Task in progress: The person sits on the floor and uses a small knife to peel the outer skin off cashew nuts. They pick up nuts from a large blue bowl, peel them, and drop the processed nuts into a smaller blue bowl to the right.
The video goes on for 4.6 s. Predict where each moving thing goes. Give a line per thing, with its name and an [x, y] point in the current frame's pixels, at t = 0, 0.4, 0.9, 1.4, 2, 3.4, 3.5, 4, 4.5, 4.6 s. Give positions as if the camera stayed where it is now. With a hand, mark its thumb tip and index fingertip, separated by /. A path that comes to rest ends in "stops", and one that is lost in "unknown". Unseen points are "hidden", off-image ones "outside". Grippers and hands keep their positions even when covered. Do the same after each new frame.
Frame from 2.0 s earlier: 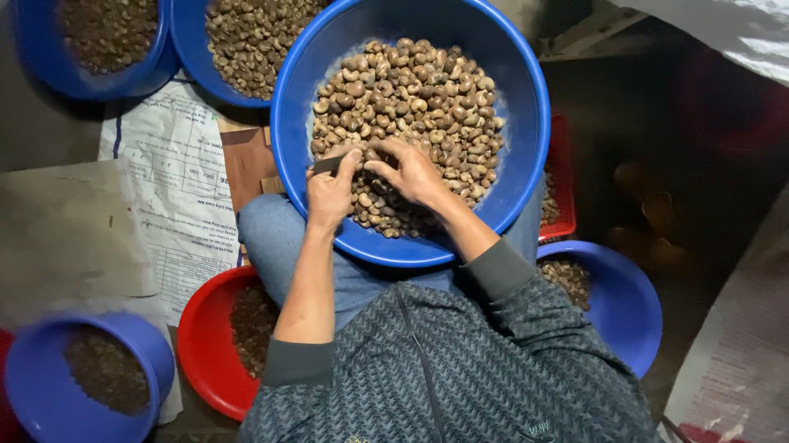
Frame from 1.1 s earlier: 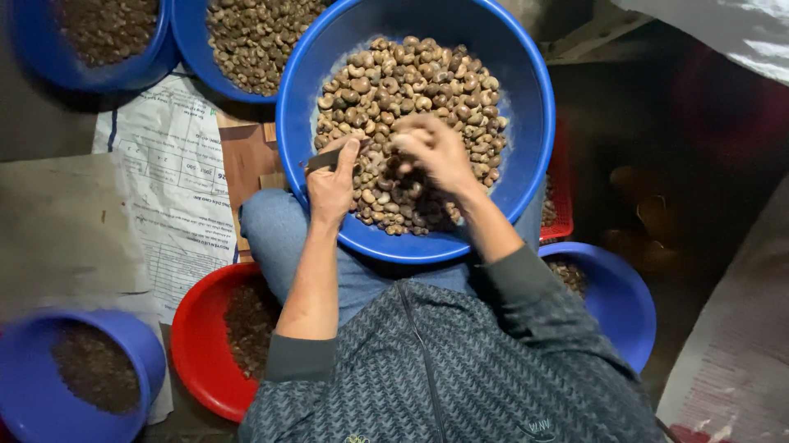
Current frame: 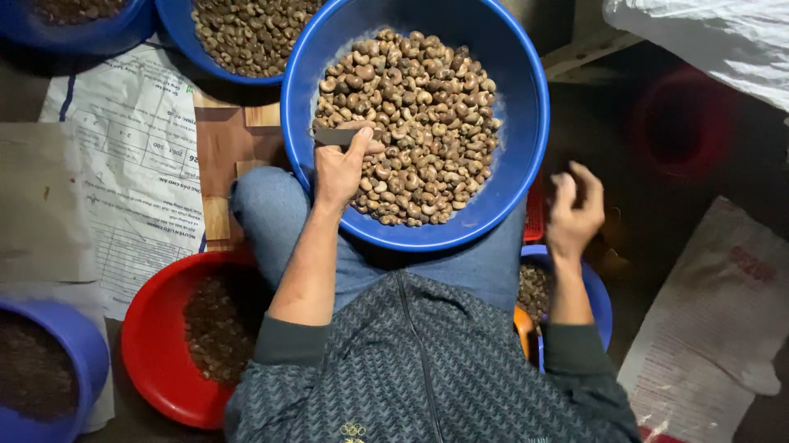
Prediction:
small dark knife: [335, 137] [332, 138] [345, 144] [342, 146] [341, 147] [339, 144] [339, 143] [337, 140] [345, 149] [348, 149]
left hand: [366, 132]/[370, 126] [362, 133]/[367, 125] [379, 132]/[383, 125] [389, 133]/[388, 132] [378, 135]/[379, 131] [373, 137]/[376, 132] [373, 136]/[376, 131] [366, 132]/[373, 131] [383, 140]/[383, 137] [380, 138]/[381, 134]
right hand: [567, 177]/[573, 163] [401, 139]/[394, 128] [388, 137]/[384, 116] [389, 142]/[388, 117] [382, 152]/[386, 127] [386, 149]/[397, 132] stops

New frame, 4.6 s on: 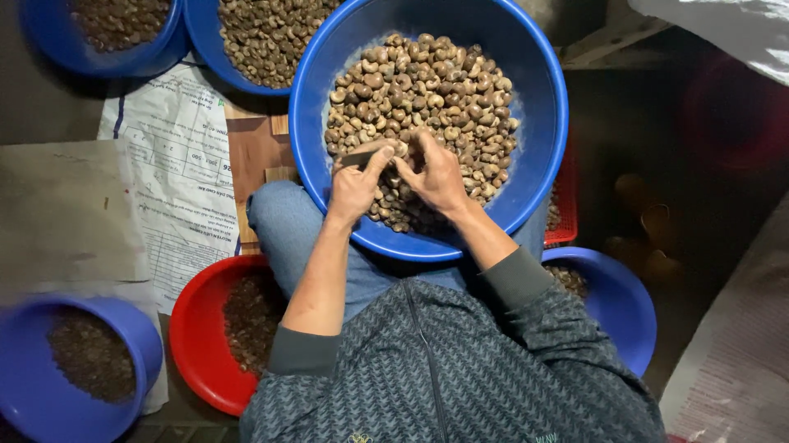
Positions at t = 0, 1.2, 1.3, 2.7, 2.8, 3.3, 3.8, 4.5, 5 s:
small dark knife: [356, 159] [347, 149] [347, 150] [354, 158] [352, 156] [346, 155] [342, 155] stops
left hand: [388, 146]/[390, 142] [377, 140]/[382, 139] [376, 140]/[382, 140] [384, 145]/[389, 140] [385, 145]/[392, 140] [380, 145]/[385, 142] [373, 148]/[377, 146] [378, 147]/[380, 143] [371, 147]/[374, 144]
right hand: [395, 159]/[404, 139] [569, 257]/[581, 263] [571, 267]/[585, 267] [398, 151]/[398, 127] [397, 152]/[398, 126] [386, 162]/[390, 133] [389, 154]/[394, 129] [381, 163]/[387, 129] [385, 161]/[389, 135]

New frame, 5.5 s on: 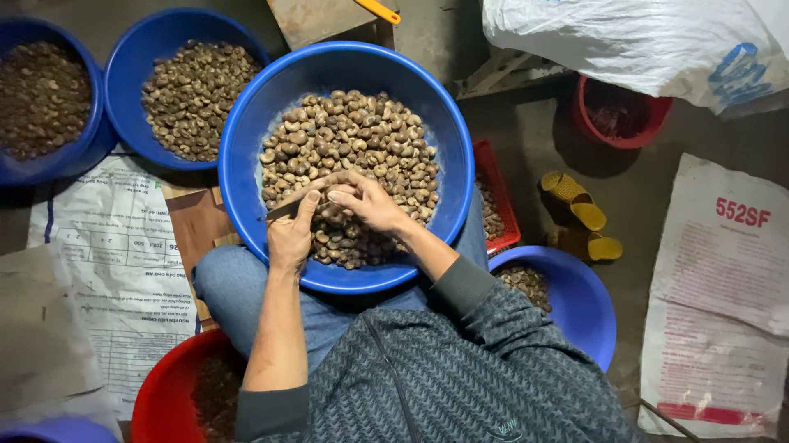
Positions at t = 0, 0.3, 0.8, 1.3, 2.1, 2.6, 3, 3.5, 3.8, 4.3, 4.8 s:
cashew nut: [324, 194] [323, 193] [324, 195] [325, 195] [530, 252] hidden hidden hidden hidden hidden hidden
left hand: [322, 194]/[325, 188] [316, 191]/[318, 187] [319, 195]/[322, 192] [325, 193]/[329, 187] [319, 192]/[323, 195] [304, 191]/[305, 185] [297, 190]/[300, 185] [302, 195]/[307, 191] [299, 188]/[315, 195] [304, 183]/[317, 191] [314, 194]/[317, 194]
right hand: [332, 195]/[327, 178] [332, 195]/[325, 179] [335, 193]/[325, 180] [336, 190]/[325, 178] [521, 252]/[529, 246] [468, 167]/[471, 152] [346, 204]/[342, 186] [345, 198]/[344, 184] [332, 199]/[324, 173] [329, 201]/[329, 192] [331, 208]/[330, 192]

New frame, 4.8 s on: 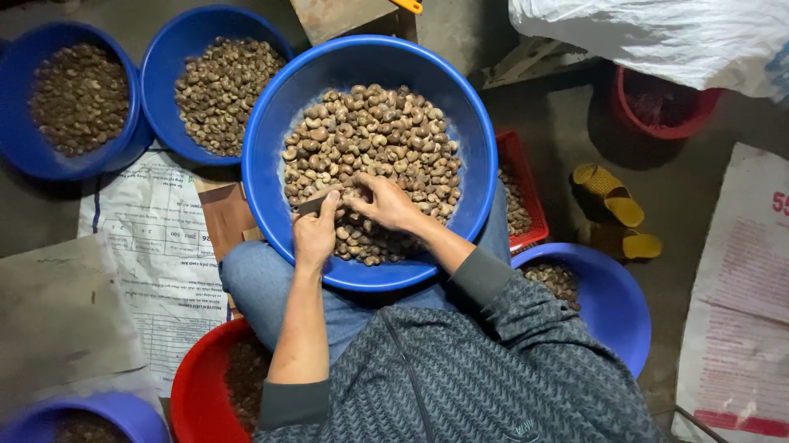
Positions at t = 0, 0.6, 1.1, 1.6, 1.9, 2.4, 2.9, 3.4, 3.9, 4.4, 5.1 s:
small dark knife: [312, 206] [307, 207] [305, 207] [307, 206] [306, 202] [312, 201] [310, 204] [308, 204] [299, 201] [305, 203] [294, 205]
left hand: [334, 192]/[337, 191] [332, 192]/[335, 195] [331, 194]/[335, 190] [332, 195]/[334, 192] [329, 189]/[332, 191] [333, 189]/[338, 199] [332, 192]/[336, 197] [332, 199]/[335, 195] [323, 189]/[323, 195] [329, 191]/[331, 191] [319, 187]/[324, 186]
right hand: [350, 205]/[350, 189] [350, 203]/[349, 185] [351, 201]/[348, 182] [351, 206]/[344, 182] [412, 156]/[404, 131] unknown

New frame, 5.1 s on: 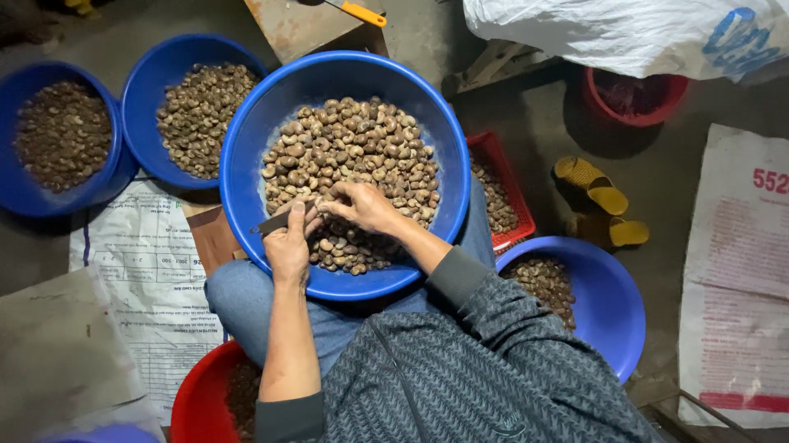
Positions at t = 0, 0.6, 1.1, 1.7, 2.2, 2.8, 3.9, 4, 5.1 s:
cashew nut: [319, 202] [320, 199] [477, 185] hidden hidden hidden hidden hidden hidden
right hand: [328, 209]/[331, 203] [328, 205]/[333, 201] [472, 190]/[477, 182] [533, 238]/[547, 234] [361, 185]/[362, 171] [347, 190]/[355, 181] [330, 198]/[328, 193] [329, 198]/[328, 193] [333, 209]/[331, 189]

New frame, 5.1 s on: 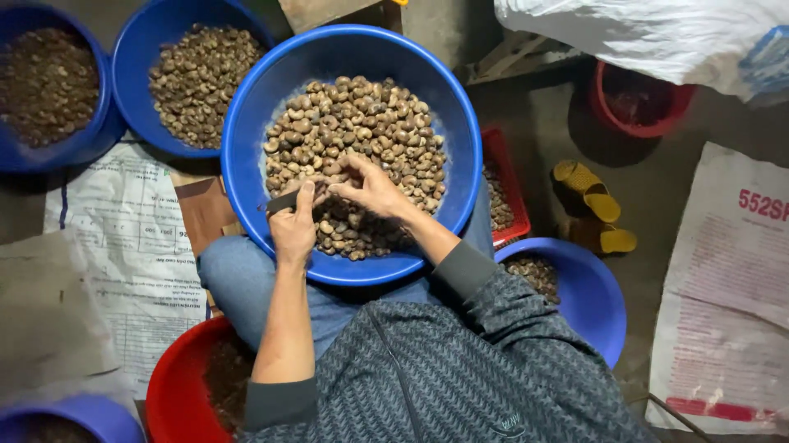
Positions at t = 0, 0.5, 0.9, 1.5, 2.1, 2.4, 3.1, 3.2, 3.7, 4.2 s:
small dark knife: [285, 202] [293, 200] [296, 199] [302, 196] [296, 199] [295, 201] [294, 201] [295, 202] [290, 201] [284, 201]
cashew nut: [325, 183] [332, 184] [374, 171] hidden hidden hidden hidden hidden hidden hidden
left hand: [310, 187]/[316, 185] [317, 187]/[320, 185] [324, 187]/[328, 185] [324, 184]/[330, 186] [314, 186]/[325, 193] [315, 186]/[319, 185] [319, 185]/[324, 183] [325, 186]/[329, 182] [326, 188]/[331, 183] [311, 184]/[318, 180]
right hand: [333, 191]/[332, 170] [339, 191]/[338, 172] [378, 181]/[380, 159] [547, 271]/[563, 271] [359, 199]/[352, 189] [353, 204]/[346, 200] [342, 182]/[335, 176] [341, 182]/[335, 175] stops

